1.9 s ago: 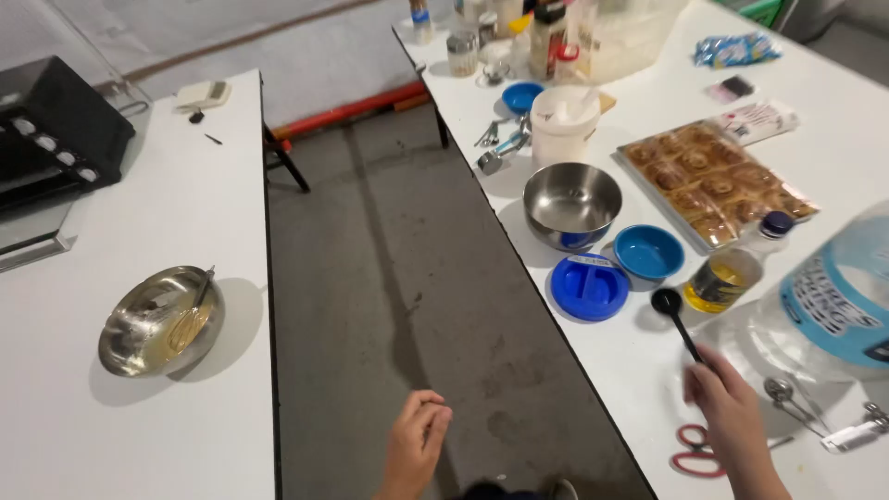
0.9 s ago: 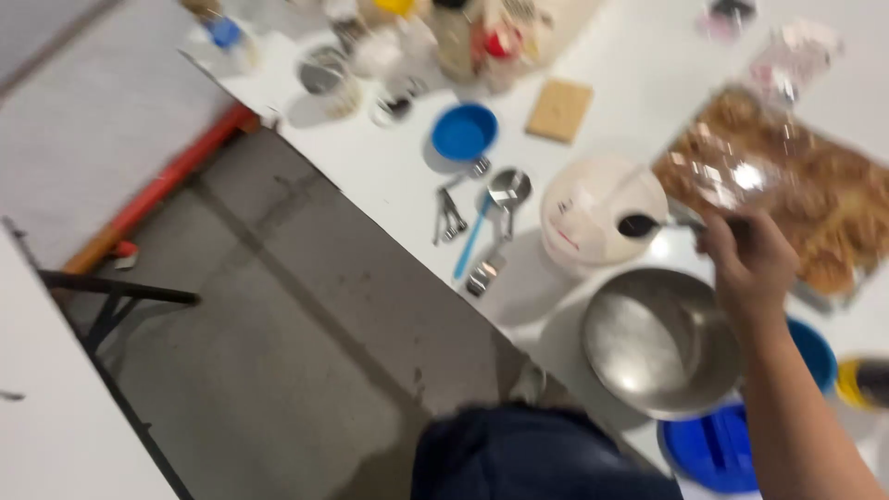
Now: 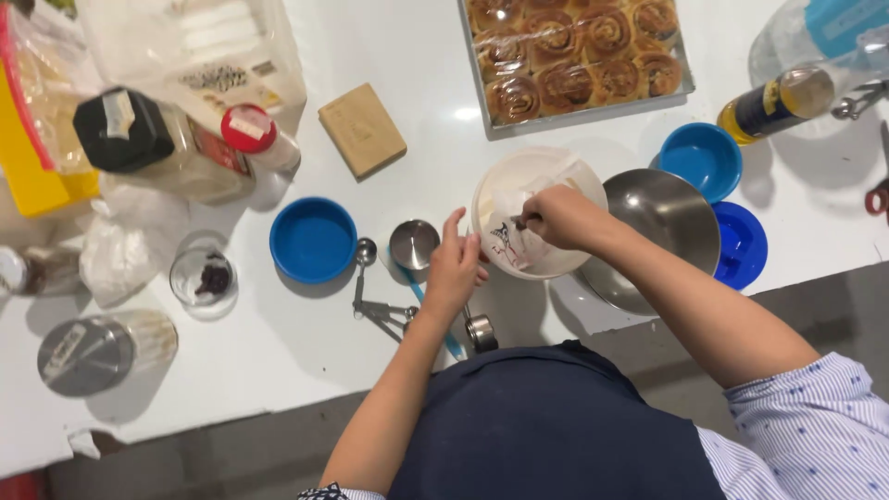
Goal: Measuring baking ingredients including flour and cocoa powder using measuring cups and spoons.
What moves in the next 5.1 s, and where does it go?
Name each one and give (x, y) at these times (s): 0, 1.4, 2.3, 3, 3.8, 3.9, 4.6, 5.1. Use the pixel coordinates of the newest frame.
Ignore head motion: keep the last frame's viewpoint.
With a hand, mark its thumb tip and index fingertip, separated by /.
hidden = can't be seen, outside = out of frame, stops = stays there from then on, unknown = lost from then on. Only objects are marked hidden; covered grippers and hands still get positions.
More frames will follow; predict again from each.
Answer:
black measuring spoon: (521, 219) (531, 237) (498, 266) (498, 266) (498, 266) (514, 236) (512, 215) (545, 228)
set of steel measuring cups: (433, 272) (433, 272) (433, 272) (433, 272) (433, 272) (433, 272) (439, 266) (440, 295)
left hand: (476, 236)/(464, 210) (423, 290)/(416, 286) (376, 334)/(372, 334) (377, 426)/(381, 429) (388, 325)/(394, 325) (404, 295)/(408, 290) (434, 251)/(444, 248) (433, 295)/(445, 299)
right hand: (532, 225)/(526, 224) (543, 228)/(541, 226) (460, 478)/(408, 460) outside (489, 263)/(465, 260) (525, 216)/(509, 213) (527, 211)/(528, 214) (570, 215)/(567, 225)

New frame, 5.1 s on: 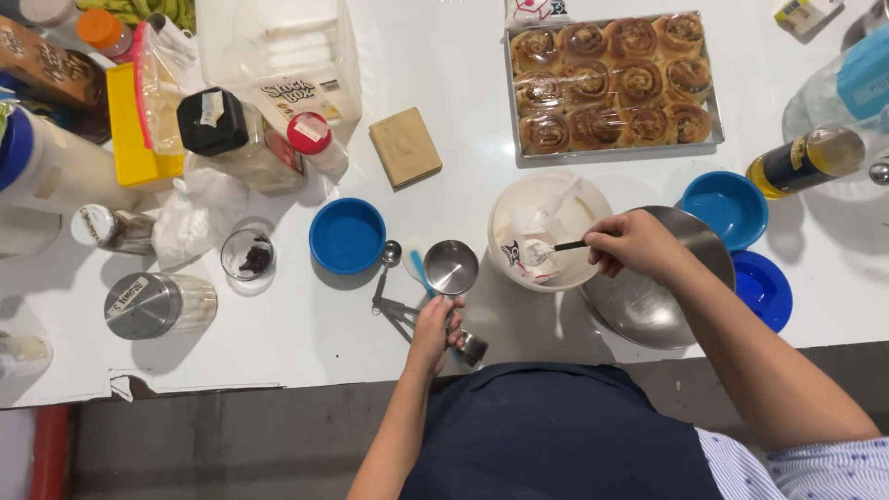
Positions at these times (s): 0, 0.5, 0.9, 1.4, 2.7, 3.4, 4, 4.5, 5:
black measuring spoon: (564, 247) (586, 238) (578, 243) (578, 243) (581, 250) (541, 256) (581, 258) (578, 253) (572, 254)
set of steel measuring cups: (454, 297) (475, 290) (512, 305) (511, 311) (505, 318) (498, 345) (516, 321) (508, 319) (529, 307)
left hand: (450, 300)/(461, 306) (458, 297)/(472, 300) (499, 290)/(518, 288) (494, 290)/(510, 290) (490, 309)/(507, 305) (482, 330)/(498, 324) (488, 323)/(503, 319) (481, 318)/(498, 313) (510, 308)/(527, 301)
right hand: (590, 238)/(587, 248) (622, 235)/(612, 243) (615, 241)/(606, 247) (619, 241)/(610, 246) (614, 245)/(616, 238) (547, 238)/(547, 248) (617, 258)/(604, 259) (621, 251)/(607, 253) (615, 272)/(602, 260)

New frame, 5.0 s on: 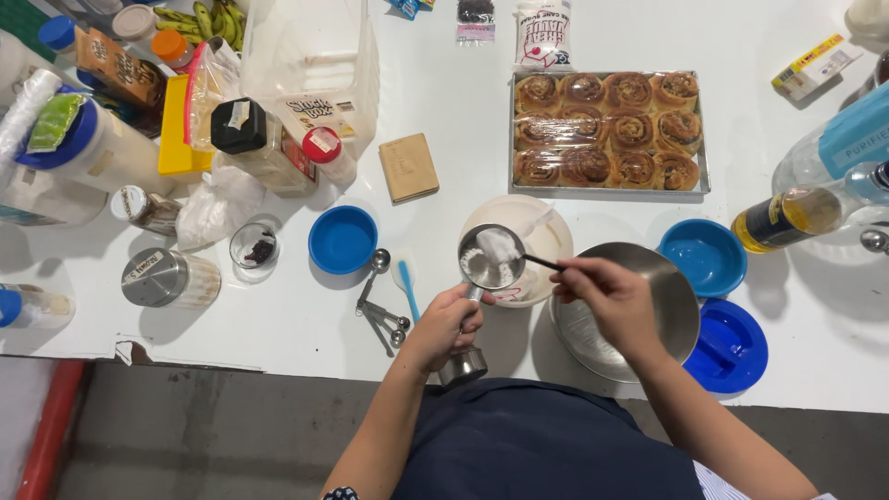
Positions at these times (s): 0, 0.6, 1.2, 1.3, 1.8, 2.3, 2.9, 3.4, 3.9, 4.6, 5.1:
black measuring spoon: (531, 257) (545, 237) (495, 272) (501, 265) (544, 269) (556, 248) (524, 260) (511, 279) (508, 276) (519, 276) (543, 264)
set of steel measuring cups: (476, 294) (462, 298) (429, 309) (432, 304) (456, 297) (462, 299) (471, 300) (472, 295) (475, 298) (470, 302) (455, 309)
left hand: (473, 305)/(490, 301) (461, 312)/(476, 307) (426, 316)/(442, 315) (429, 311)/(445, 311) (449, 305)/(467, 307) (459, 305)/(476, 306) (468, 311)/(484, 307) (469, 306)/(486, 303) (473, 310)/(488, 307) (466, 311)/(482, 310) (458, 321)/(473, 315)
right hand: (571, 277)/(561, 266) (580, 267)/(579, 255) (495, 264)/(497, 266) (508, 252)/(510, 259) (583, 262)/(573, 265) (606, 257)/(593, 253) (559, 295)/(552, 278) (548, 306)/(541, 290) (541, 308)/(532, 289) (556, 311)/(550, 293) (572, 298)/(570, 281)

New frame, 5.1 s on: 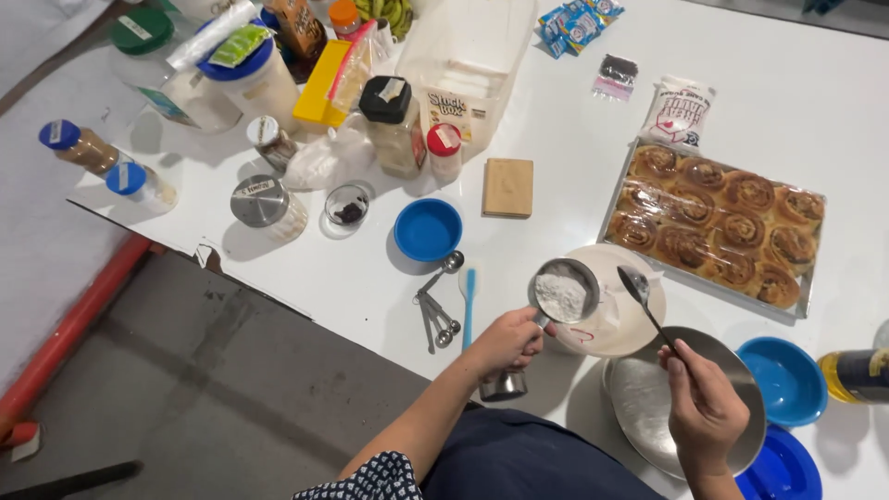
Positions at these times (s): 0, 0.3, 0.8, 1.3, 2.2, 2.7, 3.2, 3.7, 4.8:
black measuring spoon: (650, 314) (628, 329) (675, 330) (829, 424) (832, 435) (798, 392) (606, 320) (571, 326) (571, 326)
set of steel measuring cups: (539, 322) (538, 320) (578, 334) (649, 384) (647, 413) (511, 393) (494, 321) (501, 306) (490, 288)
left hand: (537, 334)/(554, 334) (538, 337)/(553, 335) (586, 353)/(599, 349) (652, 406)/(672, 374) (647, 401)/(644, 398) (515, 386)/(510, 396) (494, 324)/(499, 313) (501, 306)/(506, 294) outside
right hand: (667, 358)/(672, 341) (651, 366)/(656, 350) (722, 377)/(716, 358) outside outside (884, 449)/(868, 434) (635, 324)/(637, 319) (610, 355)/(613, 345) (484, 402)/(491, 382)

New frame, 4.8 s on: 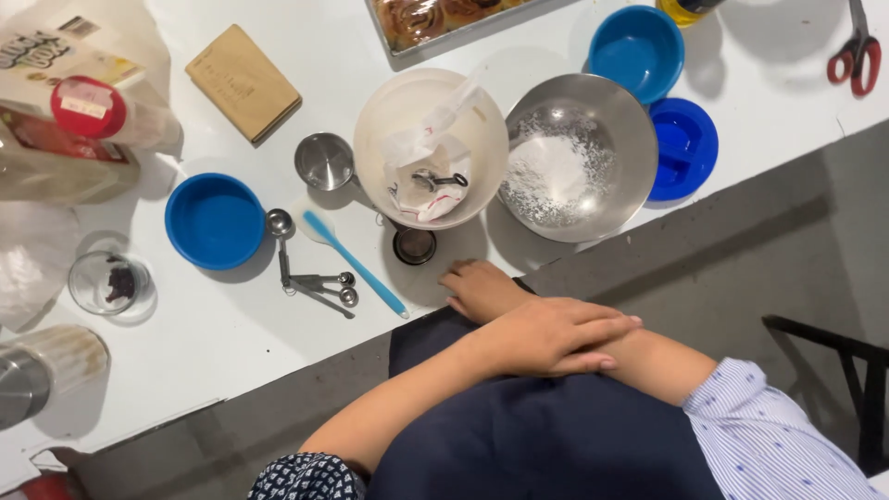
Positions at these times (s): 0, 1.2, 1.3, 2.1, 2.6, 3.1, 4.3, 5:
set of steel measuring cups: (354, 187) (354, 187) (354, 187) (354, 187) (354, 187) (354, 187) (354, 187) (398, 189)
left hand: (604, 358)/(626, 313) (597, 203)/(588, 195) (618, 178)/(606, 166) (703, 160)/(689, 165) (568, 282)/(541, 290) (564, 268)/(547, 264) (408, 248)/(393, 251) (414, 211)/(405, 214)
right hand: (450, 303)/(440, 281) (719, 119)/(713, 110) (713, 127)/(700, 121) (756, 209)/(736, 195) (737, 144)/(693, 130) (696, 150)/(696, 144) (570, 262)/(575, 265) (459, 240)/(452, 217)

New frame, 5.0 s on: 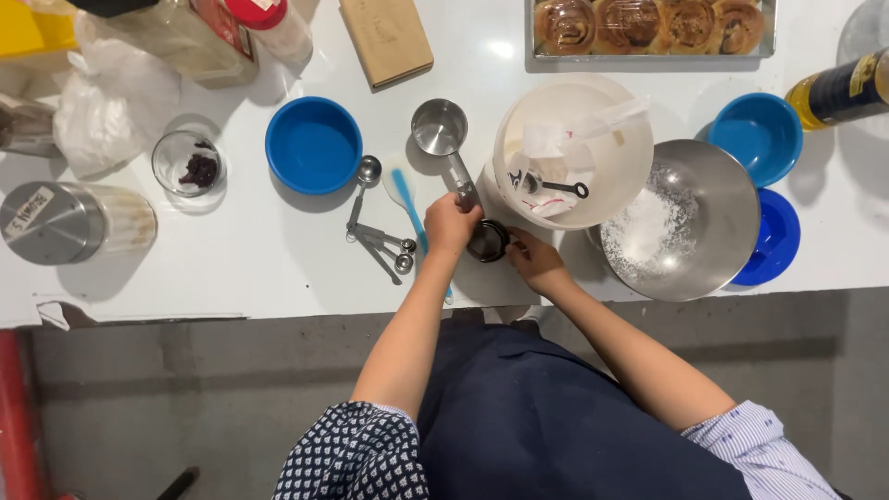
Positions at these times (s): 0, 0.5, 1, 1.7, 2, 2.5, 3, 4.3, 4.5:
black measuring spoon: (556, 186) (556, 186) (556, 186) (556, 186) (551, 184) (569, 162) (559, 175) (565, 166) (563, 165)
set of steel measuring cups: (461, 181) (462, 203) (462, 206) (471, 203) (463, 202) (464, 199) (460, 197) (452, 207) (451, 205)
left hand: (478, 208)/(467, 207) (472, 226)/(470, 220) (452, 223)/(454, 213) (463, 222)/(456, 199) (485, 230)/(493, 218) (485, 221)/(484, 223) (471, 224)/(479, 214) (448, 187)/(434, 180) (451, 183)/(437, 183)
right hand: (508, 249)/(507, 226) (511, 253)/(513, 231) (526, 244)/(525, 230) (611, 186)/(613, 175) (573, 191)/(588, 183) (587, 167)/(592, 169) (575, 167)/(578, 167) (574, 182)/(577, 177) (571, 179)/(574, 178)

